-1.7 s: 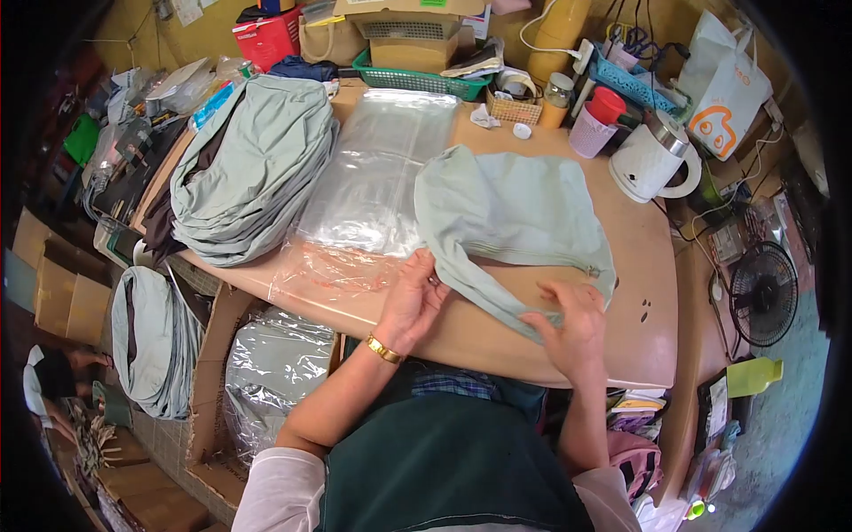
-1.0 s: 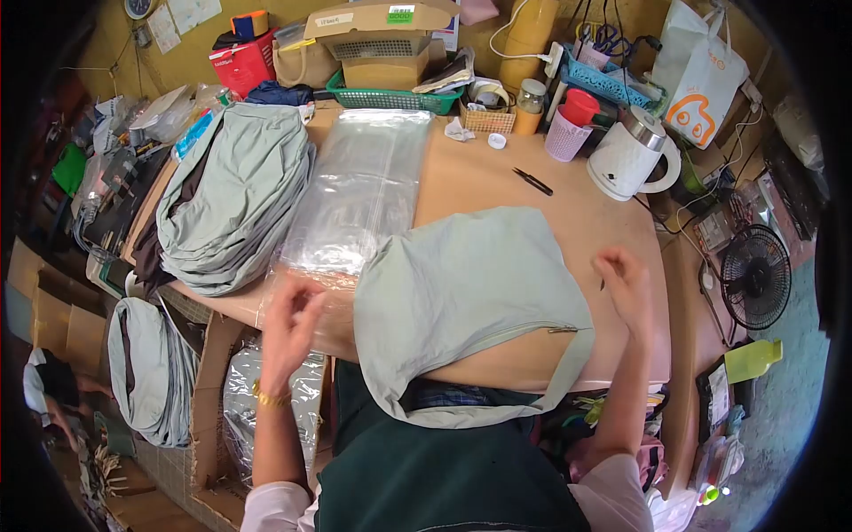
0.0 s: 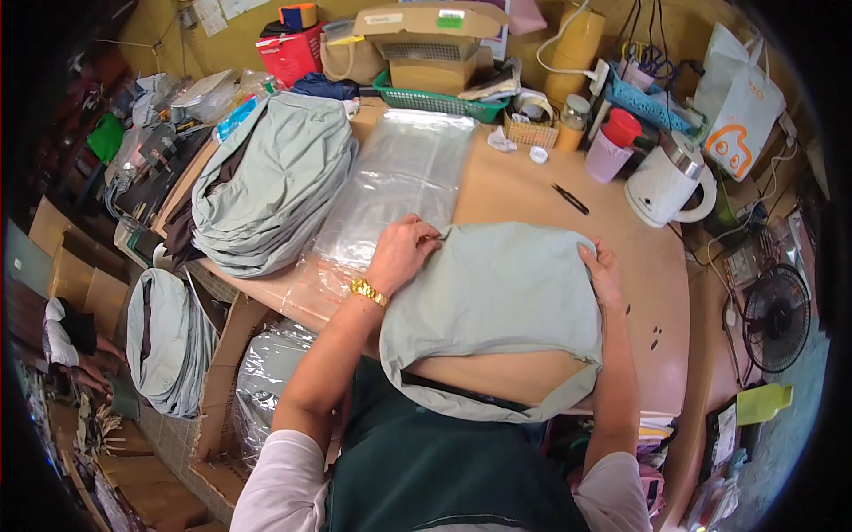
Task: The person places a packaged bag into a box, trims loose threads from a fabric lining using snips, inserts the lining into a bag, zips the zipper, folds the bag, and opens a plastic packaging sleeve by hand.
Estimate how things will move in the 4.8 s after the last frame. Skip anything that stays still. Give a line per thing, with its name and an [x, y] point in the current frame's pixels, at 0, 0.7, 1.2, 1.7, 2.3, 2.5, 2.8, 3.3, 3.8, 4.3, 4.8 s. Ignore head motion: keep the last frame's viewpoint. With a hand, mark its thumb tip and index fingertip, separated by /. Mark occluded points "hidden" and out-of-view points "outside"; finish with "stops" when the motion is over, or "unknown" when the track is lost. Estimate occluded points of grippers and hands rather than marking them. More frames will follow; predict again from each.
pale green fabric shoulder bag: [495, 293] [496, 294] [495, 296] [489, 283] [490, 290] [500, 296] [496, 292] [571, 82] [498, 285] [491, 282] [489, 274]
left hand: [433, 242]/[433, 234] [427, 246]/[424, 236] [427, 246]/[423, 242] [399, 210]/[396, 205] [453, 352]/[464, 311] [430, 310]/[430, 277] [422, 229]/[413, 229] [340, 65]/[347, 54] [389, 311]/[382, 288] [402, 306]/[404, 276] [400, 283]/[395, 273]
right hand: [579, 243]/[578, 243] [585, 243]/[583, 253] [586, 242]/[584, 254] [583, 242]/[582, 244] [521, 359]/[522, 323] [574, 319]/[576, 300] [591, 251]/[590, 254] [763, 174]/[755, 158] [609, 338]/[616, 335] [578, 317]/[586, 312] [591, 310]/[591, 307]

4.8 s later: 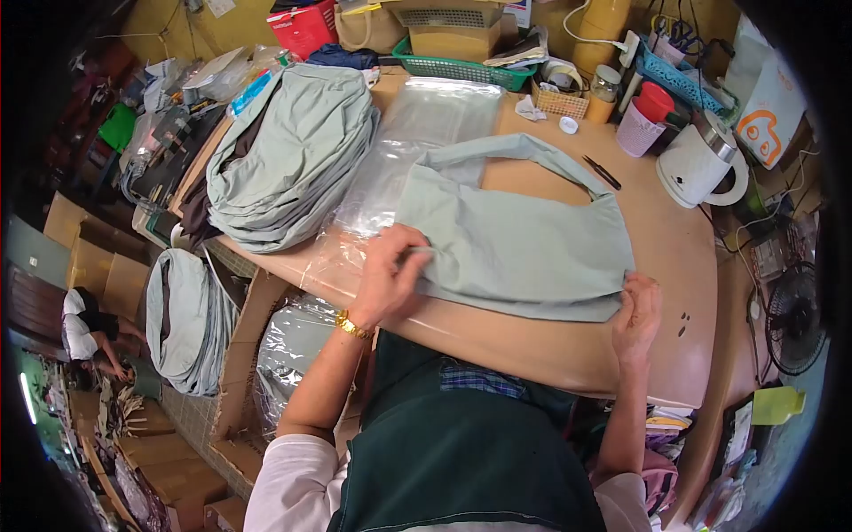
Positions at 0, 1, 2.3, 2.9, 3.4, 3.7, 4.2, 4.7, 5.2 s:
pale green fabric shoulder bag: [519, 249] [560, 289] [571, 306] [557, 287] [552, 295] [550, 303] [538, 288] [550, 260] [540, 251]
left hand: [425, 257]/[421, 246] [567, 300]/[568, 266] [510, 281]/[497, 269] [449, 296]/[445, 297] [452, 320]/[442, 328] [467, 264]/[446, 244] [460, 258]/[448, 234] [532, 292]/[541, 239] [639, 277]/[631, 263]
right hand: [623, 292]/[624, 288] [654, 317]/[651, 321] [654, 311]/[660, 312] [467, 250]/[488, 244] [468, 251]/[477, 242] [485, 308]/[506, 255] [623, 295]/[646, 277] [640, 333]/[654, 329] [610, 315]/[627, 317]

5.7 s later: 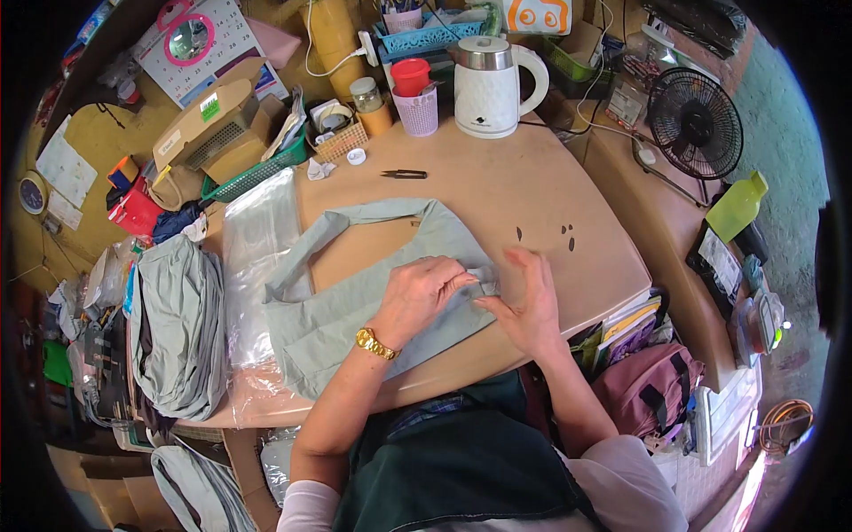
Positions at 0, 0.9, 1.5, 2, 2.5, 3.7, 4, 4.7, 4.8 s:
pale green fabric shoulder bag: [373, 306] [400, 320] [395, 316] [396, 311] [404, 312] [390, 317] [386, 315] [397, 325] [392, 324]
left hand: [469, 282]/[457, 276] [325, 383]/[327, 379] [378, 344]/[343, 304] [390, 352]/[345, 307] [399, 360]/[350, 314] [259, 310]/[286, 290] [279, 304]/[306, 289] [414, 348]/[384, 306] [416, 350]/[385, 308]
right hand: [486, 288]/[510, 262] [512, 310]/[511, 314] [449, 314]/[452, 276] [486, 323]/[469, 283] [479, 293]/[478, 265] [501, 196]/[450, 203] [487, 194]/[442, 199] [467, 256]/[466, 228] [428, 220]/[434, 207]

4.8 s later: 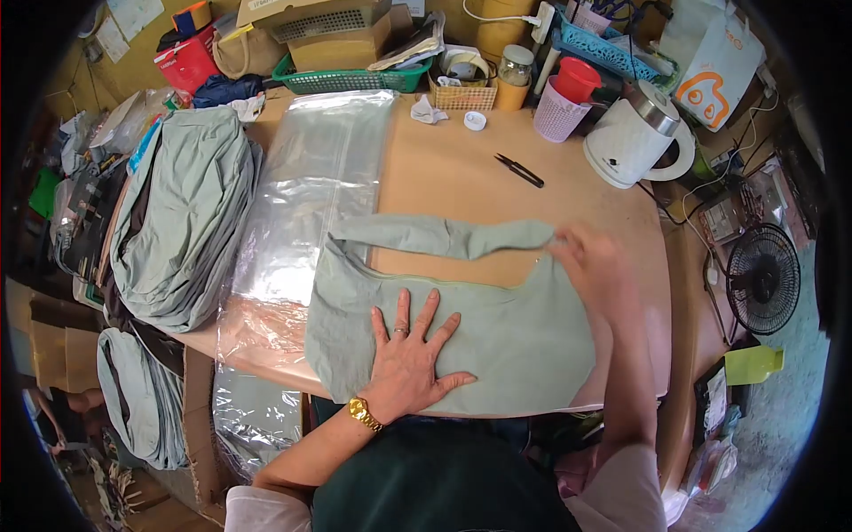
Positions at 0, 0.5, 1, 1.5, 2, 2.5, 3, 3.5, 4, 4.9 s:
pale green fabric shoulder bag: [459, 339] [427, 337] [433, 363] [439, 365] stops
small white wiping rag: [427, 112] [435, 159] [444, 224] [455, 309] [468, 310] [464, 309] [445, 307] [464, 304] [471, 314] [455, 303]
right hand: [554, 253]/[562, 240] [425, 119]/[419, 116] [480, 320]/[475, 315] [472, 326]/[459, 318] [480, 323]/[469, 317] [473, 320]/[468, 316] [459, 315]/[456, 313] [477, 323]/[464, 311] [481, 324]/[474, 319] [473, 323]/[465, 315]

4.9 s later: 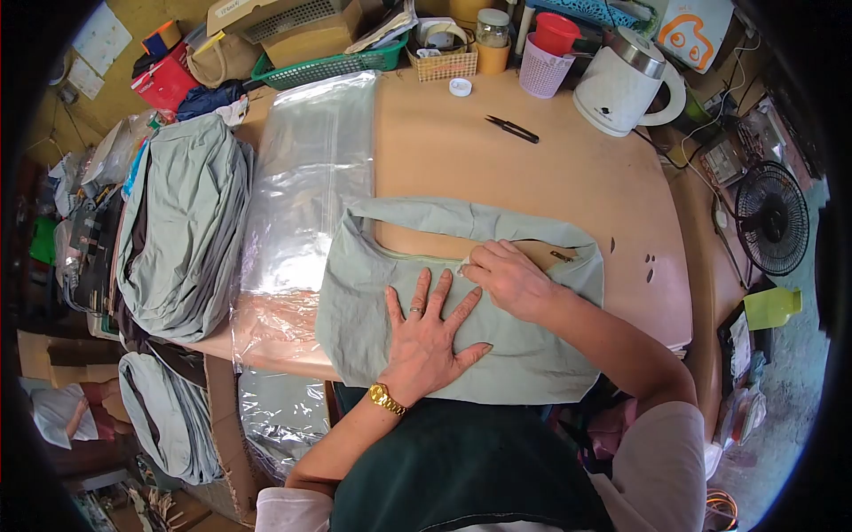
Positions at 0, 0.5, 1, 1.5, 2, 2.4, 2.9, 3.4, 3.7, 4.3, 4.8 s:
pale green fabric shoulder bag: [461, 330] [460, 328] [459, 330] [460, 329] [460, 325] [459, 321] [458, 316] [461, 314] [462, 309] [466, 322] [464, 326]
small white wiping rag: [465, 266] [470, 270] [483, 273] hidden hidden hidden hidden [488, 239] [495, 239] [457, 269] [482, 271]
right hand: [486, 285]/[477, 278] [485, 285]/[483, 280] [492, 285]/[489, 280] [481, 283]/[476, 280] [480, 276]/[475, 272] [475, 271]/[469, 265] [477, 259]/[469, 258] [499, 243]/[496, 237] [497, 239]/[499, 233] [466, 262]/[466, 259] [485, 264]/[482, 266]

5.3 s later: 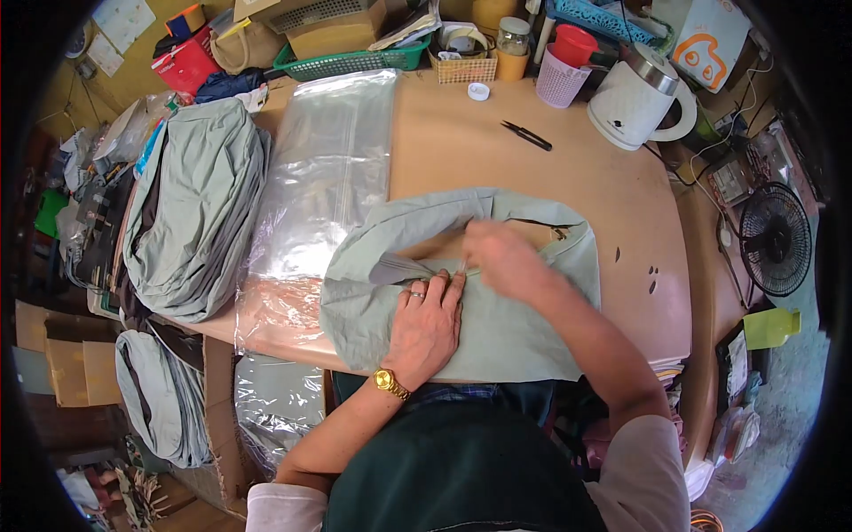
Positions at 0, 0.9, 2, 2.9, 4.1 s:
pale green fabric shoulder bag: [469, 323] [467, 325] [469, 321] [496, 333] [491, 385]
small white wiping rag: [487, 271] [484, 274] hidden [433, 89] [433, 89]
left hand: [456, 309]/[460, 273] [454, 307]/[458, 272] [458, 312]/[460, 276] [410, 212]/[391, 194] [407, 309]/[430, 286]
right hand: [478, 252]/[477, 251] [486, 268]/[483, 267] [491, 222]/[486, 215] [570, 224]/[569, 196] [437, 228]/[435, 223]

